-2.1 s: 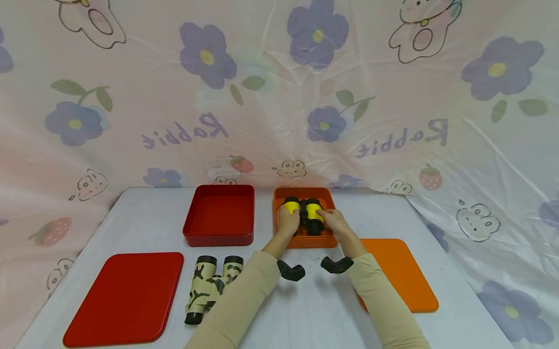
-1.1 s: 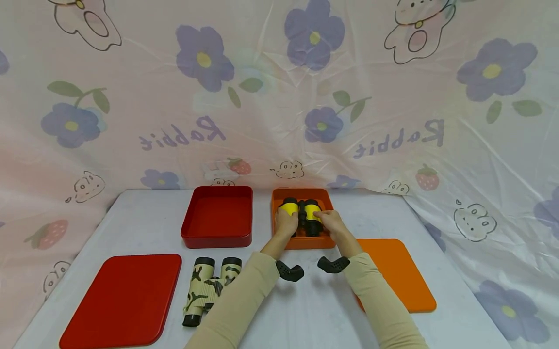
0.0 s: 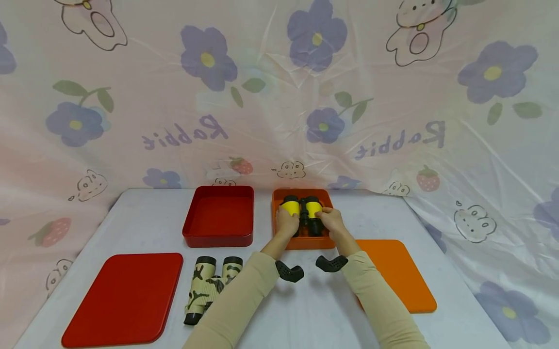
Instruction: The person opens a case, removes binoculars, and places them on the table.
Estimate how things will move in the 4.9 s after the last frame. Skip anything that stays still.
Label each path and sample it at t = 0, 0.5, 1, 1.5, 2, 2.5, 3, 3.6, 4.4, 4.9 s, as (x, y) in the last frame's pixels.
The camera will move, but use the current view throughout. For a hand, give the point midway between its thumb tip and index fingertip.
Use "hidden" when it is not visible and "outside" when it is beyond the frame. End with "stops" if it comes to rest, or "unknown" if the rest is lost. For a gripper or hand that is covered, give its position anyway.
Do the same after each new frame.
right hand: (322, 212) (322, 209) (324, 206) (325, 203) (327, 204) (328, 205) (328, 205) (329, 205) stops

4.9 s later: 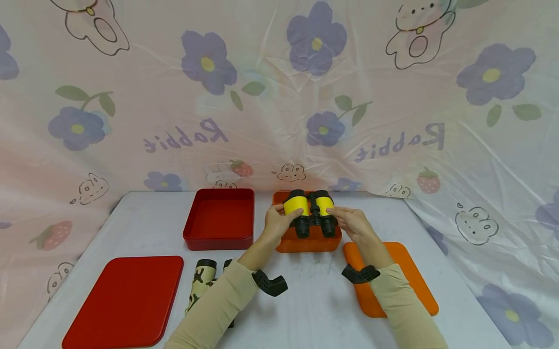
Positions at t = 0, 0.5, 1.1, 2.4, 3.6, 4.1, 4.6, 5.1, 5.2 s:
yellow and black binoculars: (311, 212) (311, 214) (314, 217) (315, 222) (316, 232) (316, 238) (316, 242) (316, 246) (316, 247)
left hand: (294, 208) (295, 209) (295, 212) (295, 218) (296, 230) (296, 237) (296, 240) stops
right hand: (333, 210) (334, 211) (337, 213) (338, 219) (340, 228) (339, 234) (340, 238) (340, 242) (340, 244)

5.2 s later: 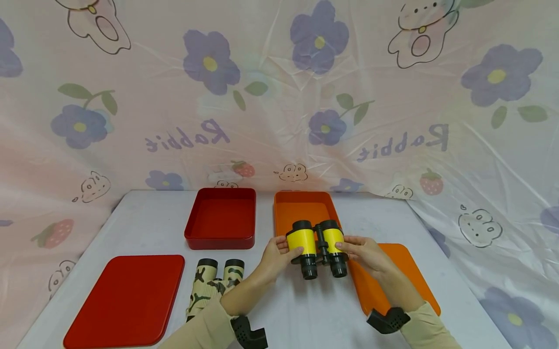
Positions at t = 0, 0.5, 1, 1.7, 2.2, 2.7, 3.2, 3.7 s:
yellow and black binoculars: (317, 247) (318, 255) (317, 262) (315, 270) (316, 275) (315, 276) (316, 276) hidden
left hand: (296, 245) (296, 251) (296, 258) (294, 265) (295, 270) stops
right hand: (341, 244) (340, 250) (341, 256) (338, 264) (339, 271) stops

